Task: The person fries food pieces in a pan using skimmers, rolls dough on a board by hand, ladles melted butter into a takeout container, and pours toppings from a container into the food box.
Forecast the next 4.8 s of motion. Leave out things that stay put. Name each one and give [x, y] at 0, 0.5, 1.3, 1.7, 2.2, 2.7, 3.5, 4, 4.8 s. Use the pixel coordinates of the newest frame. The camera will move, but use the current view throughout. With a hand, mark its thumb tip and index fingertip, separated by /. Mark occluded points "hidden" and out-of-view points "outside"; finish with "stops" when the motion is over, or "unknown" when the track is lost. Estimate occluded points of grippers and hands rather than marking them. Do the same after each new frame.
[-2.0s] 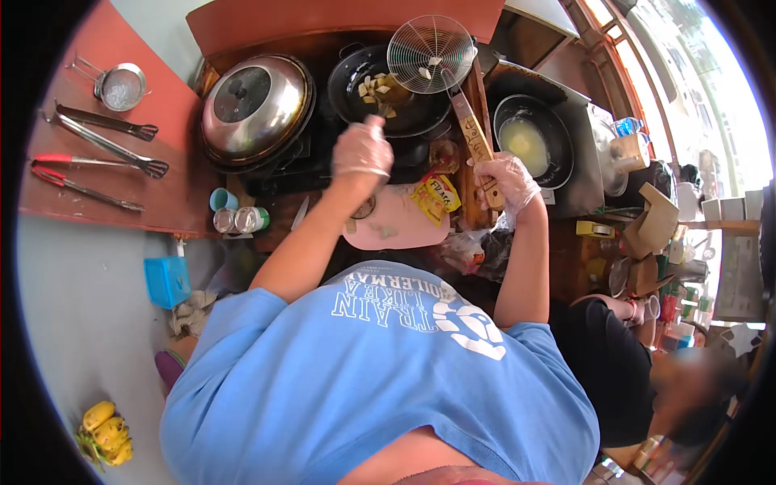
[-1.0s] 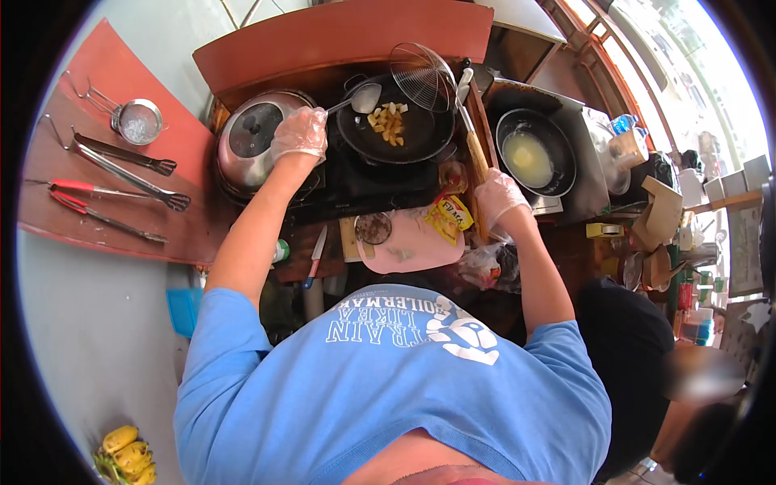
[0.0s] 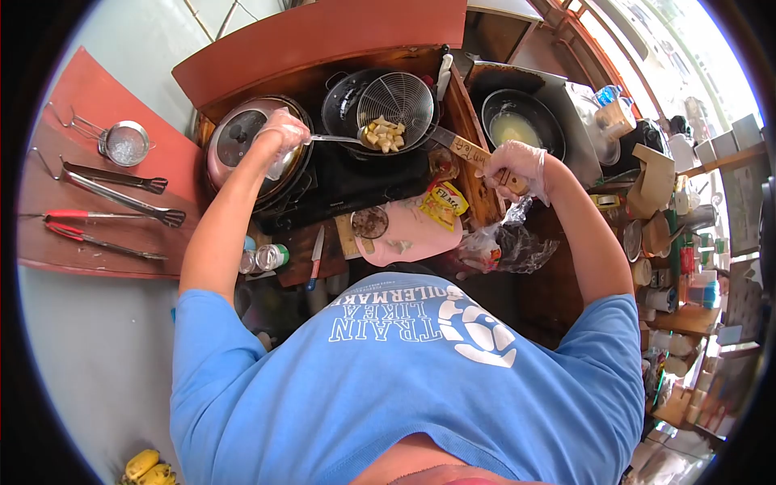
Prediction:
wire skimmer with wooden handle: [411, 119] [420, 114] [417, 122] [424, 123] [440, 124] [436, 135] [426, 125] [418, 100] [423, 86]
metal spatula with pink handle: [339, 139] [344, 92] [341, 116] [332, 121] [320, 94] [381, 116] [391, 101] stops
small metal mesh strainer: [369, 223] [369, 223] [369, 223] [369, 223] [369, 223] [369, 223] [370, 232] [333, 119] [400, 125]
pale fried food pieces: [384, 135] [398, 114] [394, 119] [391, 116] [405, 114] [392, 124] [380, 113] [375, 87] [384, 71]
left hand: [306, 137]/[307, 138] [310, 103]/[310, 104] [303, 122]/[302, 121] [315, 137]/[312, 136] [326, 144]/[323, 138] [391, 138]/[374, 137] [355, 229]/[350, 234] [307, 134]/[302, 136] [378, 116]/[373, 117]
right hand: [487, 173]/[482, 180] [487, 158]/[481, 166] [474, 172]/[471, 179] [485, 174]/[473, 184] [493, 173]/[483, 179] [486, 166]/[473, 172] [502, 151]/[483, 162] [514, 135]/[491, 145] [503, 131]/[480, 143]

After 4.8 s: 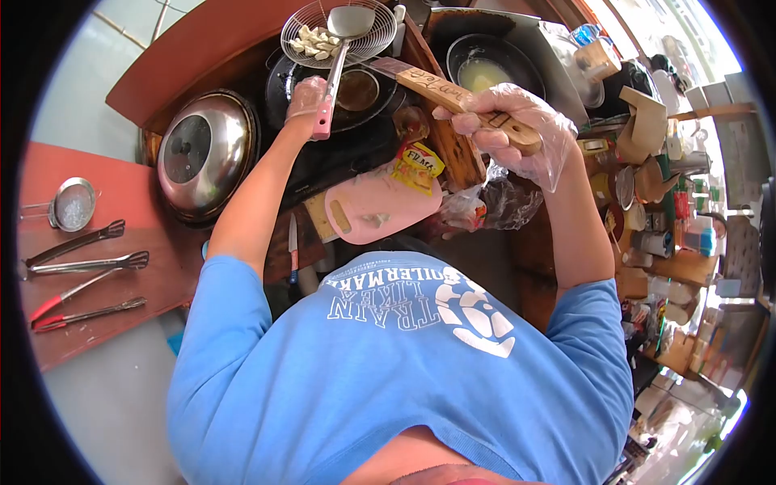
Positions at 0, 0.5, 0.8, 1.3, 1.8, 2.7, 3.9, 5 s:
wire skimmer with wooden handle: [361, 53] [367, 52] [374, 50] [386, 58] [382, 53] [399, 53] [399, 59] [414, 61]
small metal mesh strainer: [355, 91] [336, 95] [332, 107] [352, 98] [342, 97] [357, 90] [357, 89] [340, 102]
pale fried food pieces: [314, 42] [319, 42] [326, 40] [338, 47] [334, 42] [352, 39] [354, 47] [374, 46]
left hand: [326, 88]/[321, 91] [291, 74]/[286, 84] [300, 76]/[296, 78] [318, 86]/[314, 91] [293, 77]/[291, 84] [325, 82]/[322, 86] [334, 84]/[329, 88] [317, 87]/[308, 86]
right hand: [475, 97]/[445, 113] [476, 99]/[454, 115] [479, 103]/[456, 117] [481, 111]/[463, 126] [478, 105]/[455, 118] [489, 107]/[469, 123] [492, 113]/[474, 129] [486, 115]/[475, 122]

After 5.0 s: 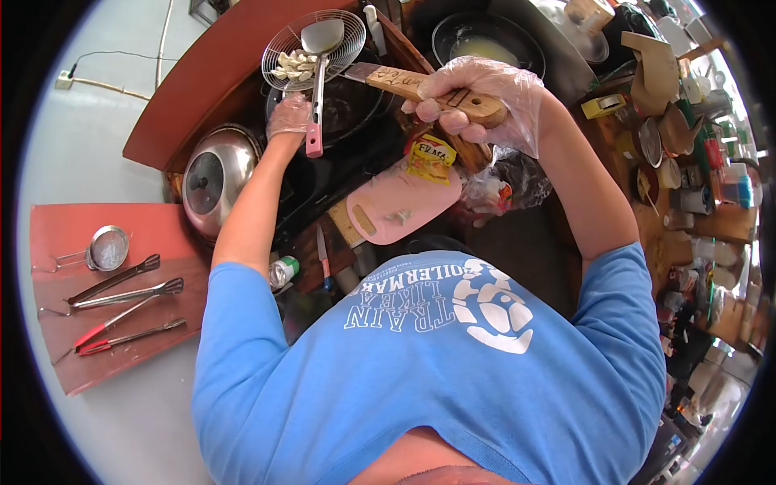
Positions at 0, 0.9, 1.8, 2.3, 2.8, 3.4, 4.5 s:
wire skimmer with wooden handle: [338, 64] [343, 60] [347, 58] [347, 56] [342, 51] [340, 56] [352, 74]
small metal mesh strainer: [336, 112] [340, 111] [348, 99] [340, 105] [283, 94] [334, 90] [251, 97]
pale fried food pieces: [295, 65] [299, 61] [303, 61] [303, 60] [293, 57] [292, 65] [309, 80]
left hand: [307, 103]/[299, 105] [293, 109]/[297, 119] [321, 101]/[319, 105] [286, 105]/[293, 111] [269, 88]/[265, 95] [329, 99]/[324, 100] [222, 98]/[220, 106]
right hand: [427, 91]/[423, 103] [434, 83]/[420, 103] [437, 88]/[429, 104] [438, 88]/[434, 100] [436, 72]/[426, 90] [430, 73]/[418, 92] [427, 101]/[422, 117]

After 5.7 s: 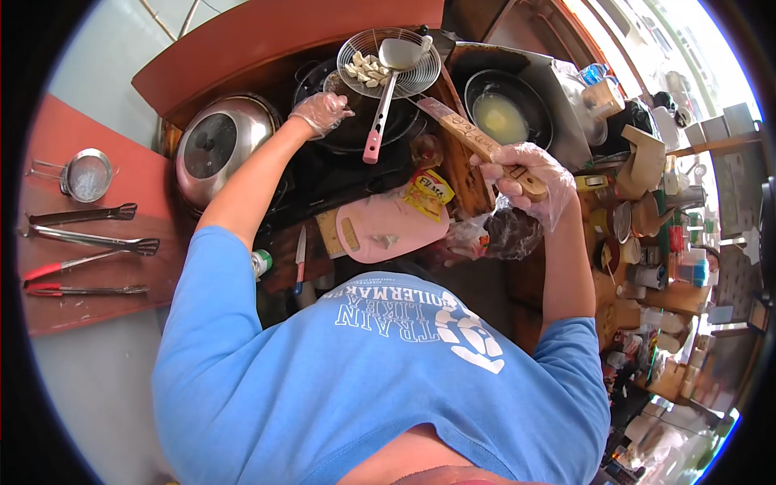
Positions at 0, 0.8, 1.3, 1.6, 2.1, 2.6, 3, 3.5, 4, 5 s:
wire skimmer with wooden handle: [407, 85] [413, 81] [404, 95] [383, 110] [362, 110] [369, 115] stops
small metal mesh strainer: [341, 87] [362, 111] [312, 77] [328, 72] [348, 76] [359, 84] [408, 103] [358, 91] [342, 109] [616, 406]
pale fried food pieces: [366, 70] [371, 65] [366, 84] [346, 100] [336, 103] stops
left hand: [349, 113]/[337, 109] [343, 99]/[337, 107] [302, 68]/[284, 74] [309, 68]/[296, 74] [314, 80]/[310, 84] [333, 77]/[321, 85] [404, 80]/[369, 96] [335, 85]/[322, 83] [325, 106]/[314, 117] [622, 396]/[622, 391]
right hand: [499, 152]/[480, 162] [507, 146]/[490, 155] [484, 154]/[472, 164] [444, 161]/[438, 171] [427, 194]/[416, 201] [638, 280]/[631, 274] [704, 300]/[704, 301] [666, 298]/[665, 296] [554, 344]/[552, 341] [505, 440]/[501, 438]

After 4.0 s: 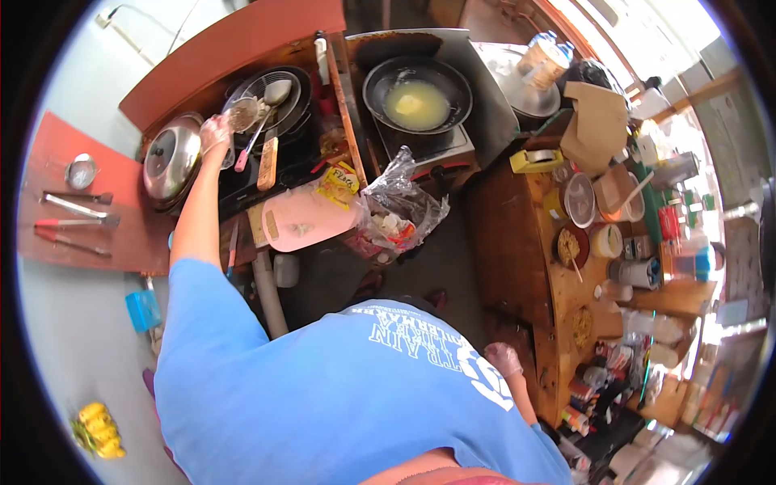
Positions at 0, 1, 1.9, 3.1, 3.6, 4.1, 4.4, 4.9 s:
small metal mesh strainer: [244, 114] [572, 423] outside outside outside outside outside [280, 392]
left hand: [226, 114]/[225, 124] [569, 429]/[571, 423] outside outside outside outside [459, 476]/[451, 477] [313, 451]/[307, 450]
right hand: [491, 352]/[491, 349] [445, 461]/[443, 458] outside [433, 475]/[429, 467] [430, 472]/[429, 464] [426, 444]/[425, 436] [444, 413]/[442, 406] [317, 422]/[315, 410]

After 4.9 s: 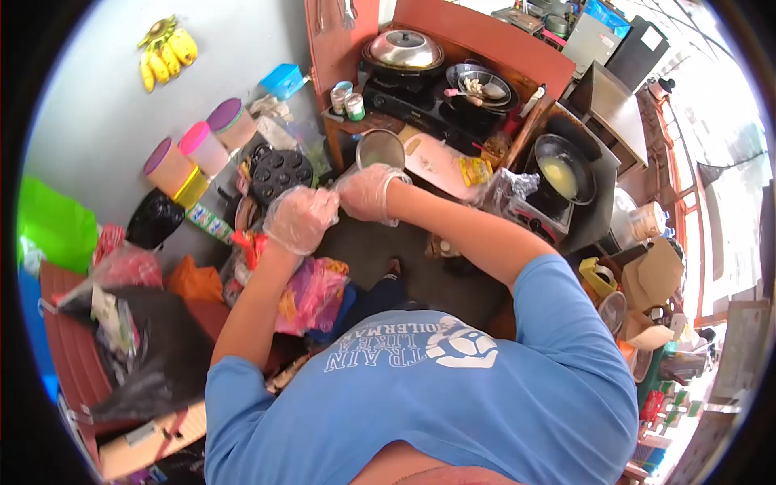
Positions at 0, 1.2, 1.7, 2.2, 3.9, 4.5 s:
small metal mesh strainer: [380, 153] outside outside hidden outside outside
left hand: [329, 208]/[330, 200] [301, 107]/[299, 102] [309, 102]/[306, 100] unknown
right hand: [356, 204]/[362, 202] outside outside unknown

